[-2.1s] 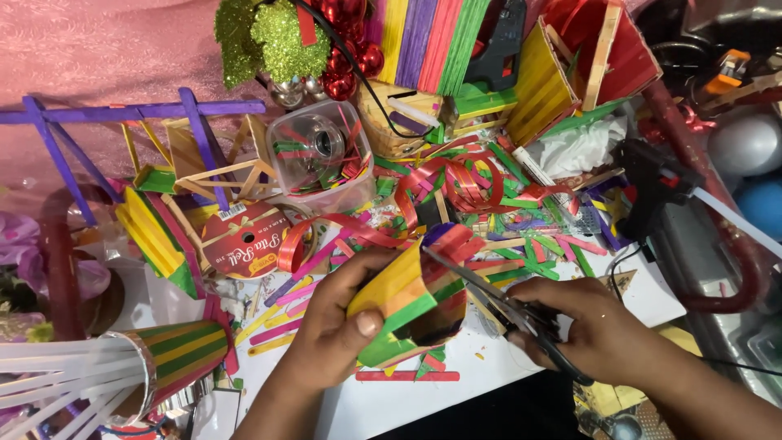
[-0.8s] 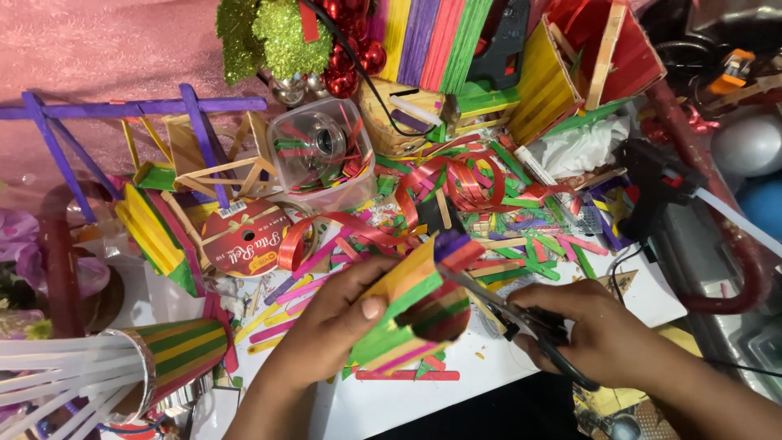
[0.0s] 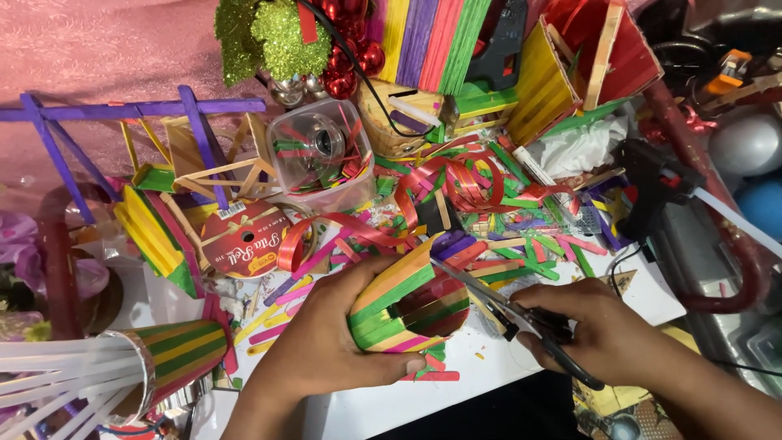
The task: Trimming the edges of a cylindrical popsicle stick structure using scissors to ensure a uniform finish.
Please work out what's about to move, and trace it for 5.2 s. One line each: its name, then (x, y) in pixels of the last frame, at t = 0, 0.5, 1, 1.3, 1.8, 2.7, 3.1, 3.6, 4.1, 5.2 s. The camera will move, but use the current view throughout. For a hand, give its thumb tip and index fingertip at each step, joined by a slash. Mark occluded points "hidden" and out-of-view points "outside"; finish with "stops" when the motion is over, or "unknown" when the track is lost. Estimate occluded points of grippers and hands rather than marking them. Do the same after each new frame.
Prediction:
multicolored popsicle stick cylinder: (411, 299) (407, 307) (422, 313) (422, 308) (423, 313) (406, 288) (411, 297) (409, 297) (417, 306) (420, 316)
left hand: (418, 363)/(410, 257) (405, 374)/(411, 276) (419, 386)/(419, 293) (419, 376)/(422, 290) (418, 380)/(421, 300) (394, 336)/(403, 258) (399, 321)/(410, 260) (384, 312)/(405, 267) (393, 319)/(415, 279) (391, 316)/(419, 275)
right hand: (516, 336)/(507, 326) (522, 349)/(506, 323) (519, 355)/(501, 327) (523, 340)/(507, 319) (518, 348)/(506, 321) (513, 329)/(504, 314) (502, 339)/(494, 315) (504, 331)/(494, 314) (500, 329)/(493, 312) (503, 335)/(489, 316)

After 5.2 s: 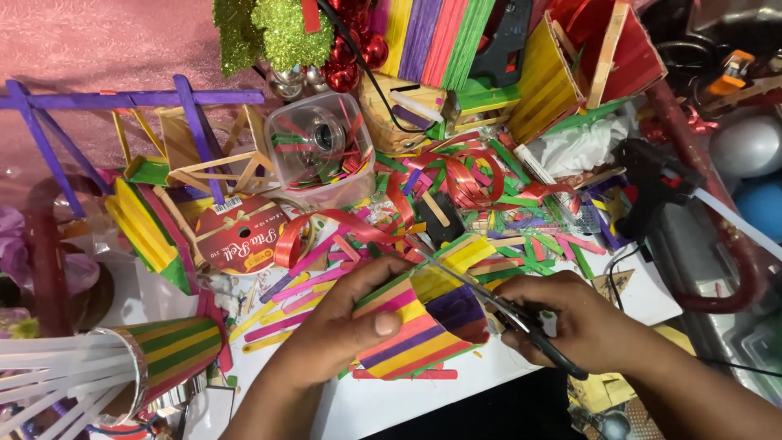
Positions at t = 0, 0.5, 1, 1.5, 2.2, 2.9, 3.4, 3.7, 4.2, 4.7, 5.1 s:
multicolored popsicle stick cylinder: (420, 314) (418, 314) (407, 292) (407, 289) (410, 290) (415, 293) (402, 289) (384, 296) (379, 288) (401, 314) (403, 300)
black-handled scissors: (507, 312) (504, 313) (505, 313) (502, 306) (496, 300) (495, 296) (512, 291) (518, 254) (504, 235) (463, 258) (463, 258)
left hand: (392, 314)/(419, 272) (385, 303)/(420, 264) (386, 290)/(401, 255) (390, 283)/(402, 254) (389, 275)/(404, 259) (389, 269)/(407, 257) (359, 259)/(402, 245) (341, 316)/(373, 244) (361, 356)/(332, 245) (418, 359)/(360, 310) (425, 341)/(388, 303)
right hand: (503, 333)/(489, 315) (495, 332)/(485, 314) (492, 335)/(478, 303) (493, 327)/(488, 310) (485, 321)/(476, 302) (483, 322)/(474, 297) (500, 332)/(501, 303) (510, 293)/(508, 253) (520, 261)/(526, 226) (489, 240)/(483, 238) (453, 248)/(455, 254)

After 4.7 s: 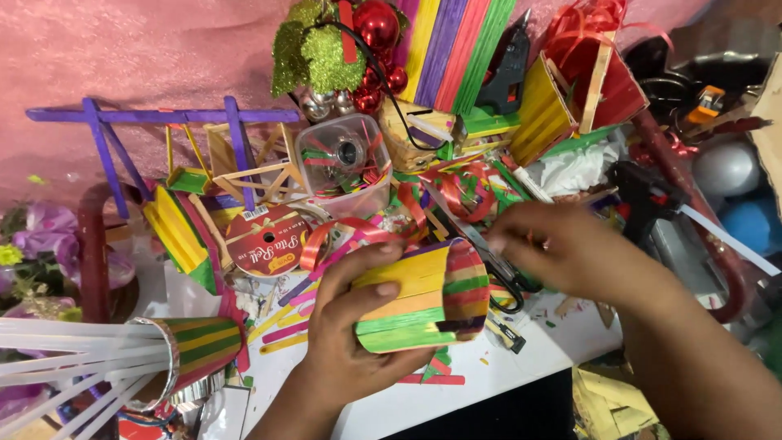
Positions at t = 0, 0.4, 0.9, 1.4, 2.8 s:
multicolored popsicle stick cylinder: (422, 297) (422, 290) (400, 265) (448, 261) (425, 228)
left hand: (435, 341)/(389, 289) (440, 329)/(410, 287) (415, 305)/(360, 234) (395, 290)/(378, 234) (413, 283)/(368, 204)
right hand: (496, 244)/(490, 244) (466, 245)/(467, 251) (482, 226)/(476, 225) (485, 212)/(465, 228) (446, 273)/(461, 212)

